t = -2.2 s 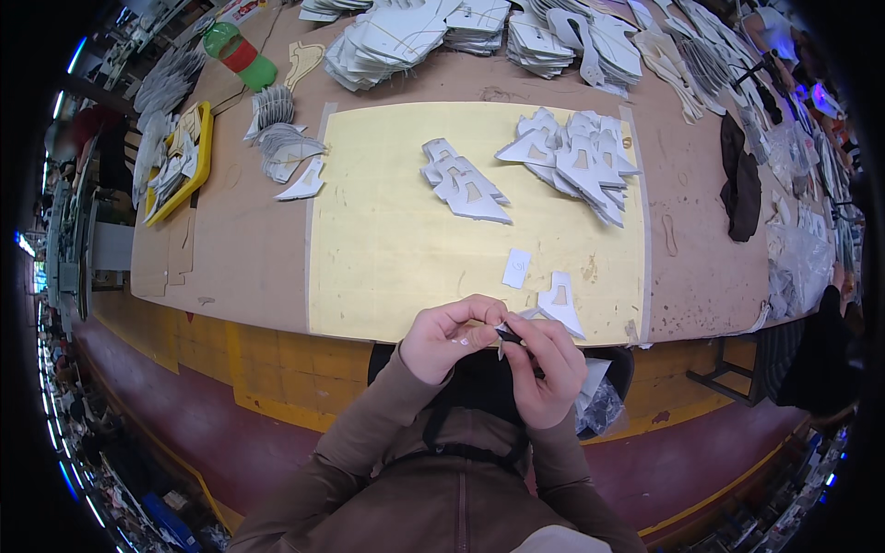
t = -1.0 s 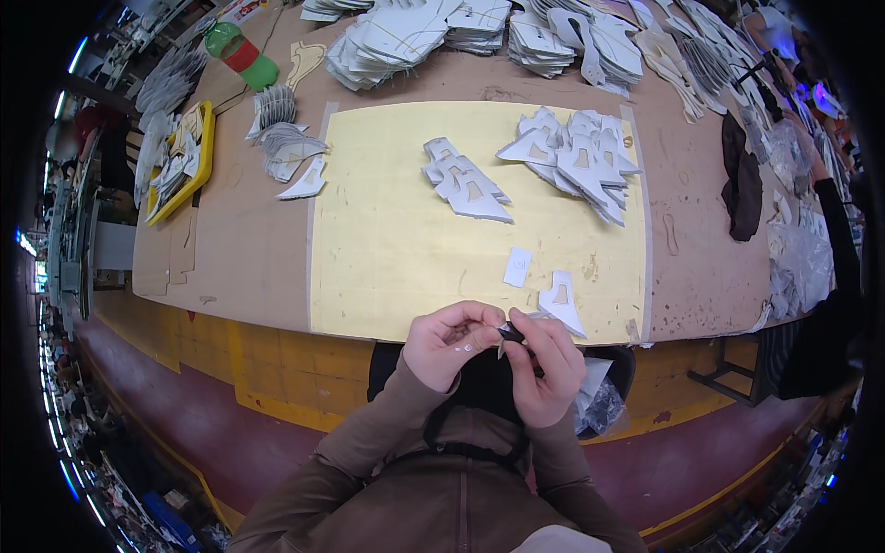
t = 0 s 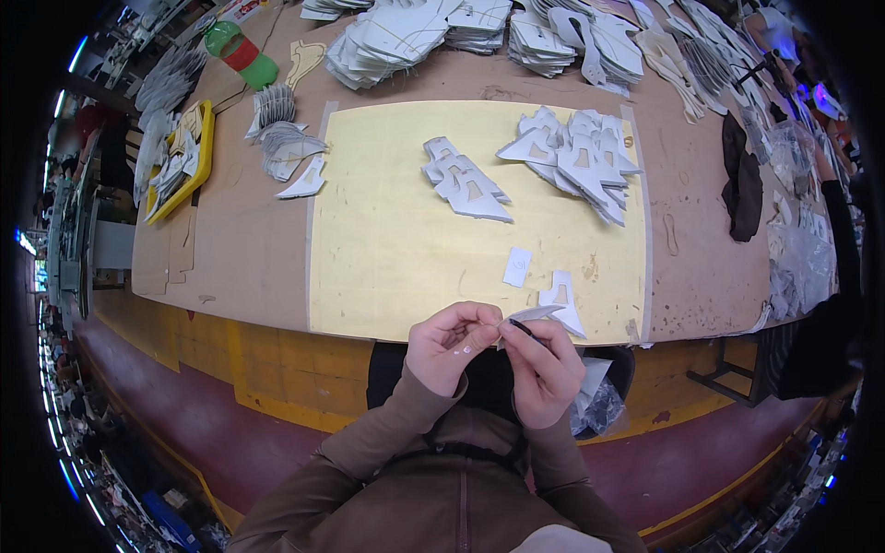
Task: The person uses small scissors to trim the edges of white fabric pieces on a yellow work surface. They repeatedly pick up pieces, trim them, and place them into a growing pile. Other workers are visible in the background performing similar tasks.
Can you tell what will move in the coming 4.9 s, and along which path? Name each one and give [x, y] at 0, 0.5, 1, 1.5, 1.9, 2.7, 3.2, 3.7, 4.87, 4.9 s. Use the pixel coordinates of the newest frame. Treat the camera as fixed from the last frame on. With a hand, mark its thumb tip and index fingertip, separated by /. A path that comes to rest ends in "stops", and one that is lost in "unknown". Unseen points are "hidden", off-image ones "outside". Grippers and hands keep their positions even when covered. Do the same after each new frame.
small black scissors: [521, 328] [519, 329] [558, 338] [591, 344] [600, 321] [525, 364] [511, 357] [505, 342] [530, 342] [530, 342]
white fabric piece: [526, 317] [506, 329] [500, 309] [553, 329] [561, 306] stops
white fabric piece: [455, 174] [455, 174] [455, 174] [455, 174] [452, 180] [487, 360] [489, 368] [487, 352] [505, 346] [505, 346]
left hand: [489, 331]/[493, 314] [492, 324]/[497, 313] [484, 306]/[480, 302] [536, 318]/[534, 307] [468, 211]/[454, 178] [477, 322]/[484, 318] [481, 335]/[489, 336] [480, 326]/[488, 326] [491, 336]/[495, 330] [491, 336]/[495, 330]
right hand: [507, 340]/[504, 321] [517, 338]/[511, 315] [491, 352]/[479, 329] [567, 340]/[593, 302] [584, 318]/[595, 293] [512, 363]/[516, 338] [504, 360]/[508, 337] [500, 348]/[504, 321] [511, 350]/[510, 332] [511, 350]/[509, 332]

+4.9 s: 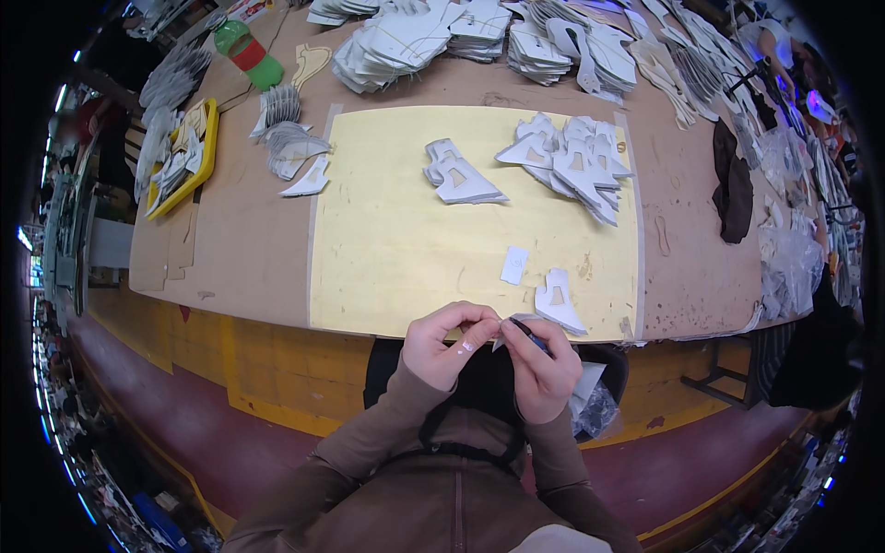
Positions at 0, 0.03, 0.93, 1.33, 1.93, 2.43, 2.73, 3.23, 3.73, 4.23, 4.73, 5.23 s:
small black scissors: [527, 332] [527, 332] [525, 317] [521, 326] [550, 331] [572, 335] [606, 322] [560, 356] [492, 328] [487, 330] [504, 324] [513, 343]
white fabric piece: [503, 333] [503, 333] [513, 320] [507, 321] [508, 303] [534, 317] [564, 293] stops
white fabric piece: hidden hidden hidden hidden hidden hidden [453, 168] [475, 231] [485, 267] [468, 287] [470, 304] [472, 307]
white fabric piece: hidden hidden hidden hidden hidden hidden hidden [475, 231] [484, 270] [468, 287] [474, 280] [479, 272]
left hand: [489, 326]/[493, 321] [489, 326]/[493, 321] [492, 321]/[492, 313] [495, 320]/[495, 314] [484, 302]/[481, 297] [501, 303]/[499, 291] [443, 181]/[428, 160] [445, 225]/[442, 222] [452, 274]/[451, 267] [450, 275]/[448, 270] [440, 289]/[442, 283] [458, 288]/[458, 278]
right hand: [509, 340]/[507, 321] [509, 340]/[507, 321] [514, 332]/[511, 311] [518, 334]/[511, 311] [498, 342]/[492, 314] [548, 323]/[561, 300] [588, 318]/[601, 296] [531, 353]/[545, 322] [473, 328]/[489, 281] [469, 337]/[477, 290] [481, 335]/[487, 284] [493, 342]/[499, 302]

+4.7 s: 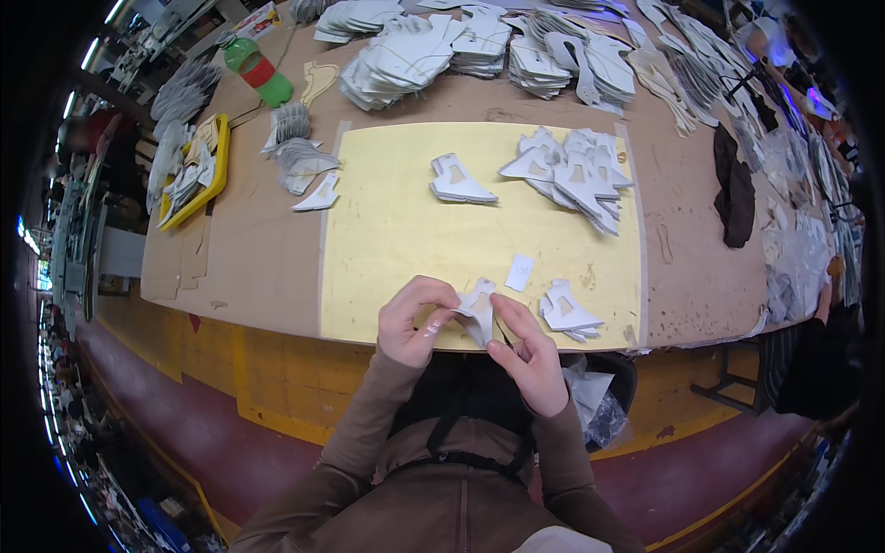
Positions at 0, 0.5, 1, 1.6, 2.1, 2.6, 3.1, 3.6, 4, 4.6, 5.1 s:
small black scissors: [509, 339] [517, 357] [504, 364] [504, 410] [486, 395] [479, 373] [487, 368] [543, 330] [591, 342] [559, 332] [576, 335]
white fabric piece: [476, 319] [478, 322] [492, 377] [488, 429] [470, 416] [463, 387] [472, 383] [523, 341] [580, 335] [546, 336] [540, 314]
left hand: [446, 305]/[448, 299] [463, 304]/[464, 295] [481, 359]/[485, 351] [478, 407]/[483, 398] [463, 395]/[466, 385] [452, 370]/[457, 360] [460, 368]/[465, 359] [507, 330]/[511, 321] [566, 319]/[569, 314] [533, 316]/[540, 311] [525, 304]/[526, 297]
right hand: [487, 350]/[493, 300] [497, 356]/[503, 317] [500, 374]/[509, 343] [498, 417]/[509, 392] [477, 401]/[486, 374] [474, 381]/[480, 352] [482, 377]/[488, 345] [524, 341]/[528, 316] [577, 335]/[581, 318] [552, 343]/[552, 324] [527, 354]/[526, 325]

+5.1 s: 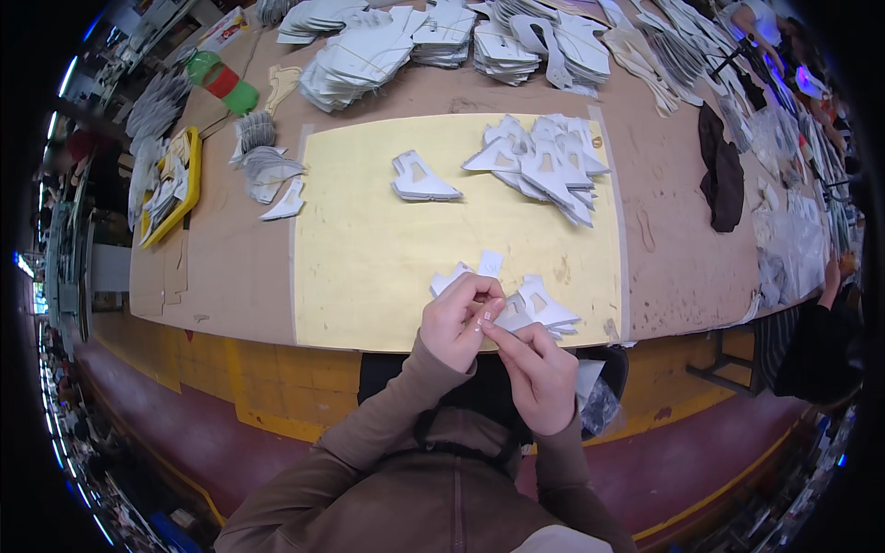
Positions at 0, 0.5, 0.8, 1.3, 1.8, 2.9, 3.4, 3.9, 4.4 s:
small black scissors: [552, 332] [570, 334] [588, 339] [591, 344] [573, 351] [525, 345] [528, 345] [537, 352] hidden
white fabric piece: [510, 314] [533, 309] [541, 301] stops
small stack of white fabric pieces: [420, 180] [420, 180] [429, 190] [437, 228] stops
left hand: [496, 303]/[497, 295] [445, 237]/[439, 209] [422, 196]/[415, 165] [411, 220]/[405, 201] [422, 219]/[413, 202] [488, 325]/[499, 322] [492, 332]/[504, 324] [498, 339]/[508, 328] [490, 336]/[501, 324]
right hand: [501, 355]/[497, 326] [551, 326]/[559, 309] [573, 330]/[579, 313] [574, 335]/[581, 319] [554, 342]/[560, 325] [512, 345]/[522, 321] [513, 348]/[525, 326] [516, 344]/[530, 323] [512, 347]/[515, 324]

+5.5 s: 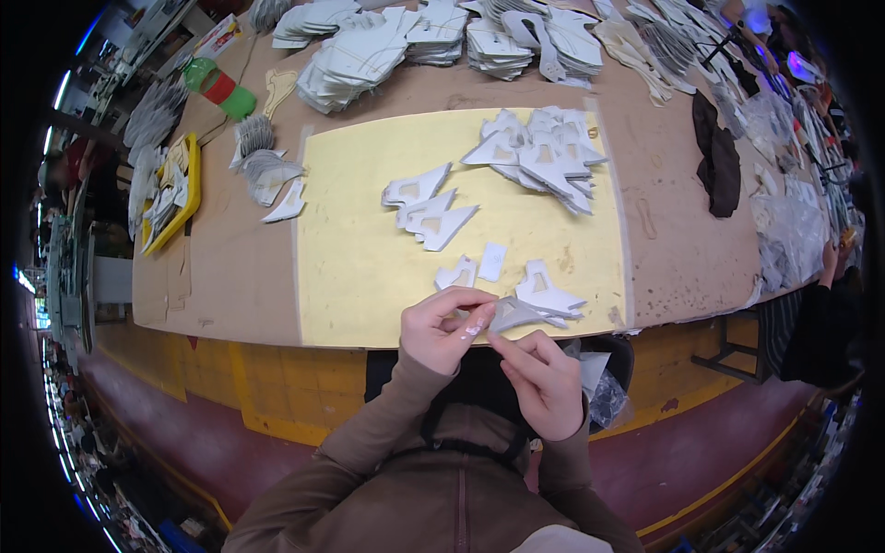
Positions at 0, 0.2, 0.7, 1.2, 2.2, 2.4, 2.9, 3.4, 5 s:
white fabric piece: [517, 314] [510, 331] [510, 346] [512, 347] [525, 334] [525, 334] [529, 327] [509, 331] [523, 334]
left hand: [488, 310]/[490, 301] [492, 322]/[497, 312] [496, 337]/[502, 324] [497, 341]/[504, 328] [502, 335]/[509, 321] [496, 328]/[503, 318] [497, 318]/[498, 306] [493, 326]/[497, 313] [494, 328]/[501, 314]
right hand: [508, 359]/[500, 330] [519, 350]/[524, 315] [516, 344]/[522, 315] [514, 348]/[523, 320] [525, 345]/[525, 327] [528, 349]/[530, 330] [501, 362]/[499, 341] [511, 344]/[524, 329] [533, 339]/[552, 311]

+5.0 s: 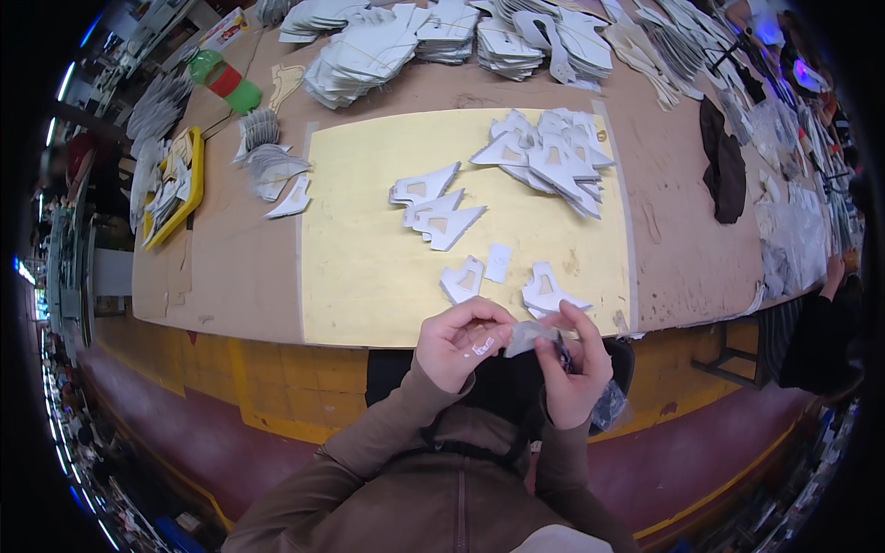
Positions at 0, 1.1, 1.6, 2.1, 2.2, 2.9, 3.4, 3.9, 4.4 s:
small black scissors: [563, 354] [558, 376] [534, 347] [523, 342] [526, 340] [525, 340] [527, 343] [528, 343] [531, 353]
white fabric piece: [530, 336] [550, 287] stops
white fabric piece: hidden [491, 292] [509, 349] [505, 350] stops
left hand: [501, 330]/[508, 315] [456, 287]/[457, 271] [501, 328]/[506, 318] [499, 323]/[507, 319] [500, 323]/[504, 315] [500, 329]/[479, 305] [499, 333]/[477, 311] [497, 334]/[474, 319] [496, 342]/[467, 337]
right hand: [538, 341]/[559, 314] [544, 361]/[551, 342] [523, 353]/[535, 320] [517, 350]/[527, 317] [518, 350]/[529, 316] [521, 350]/[529, 317] [523, 351]/[532, 319] [521, 353]/[528, 321] [515, 355]/[526, 330]

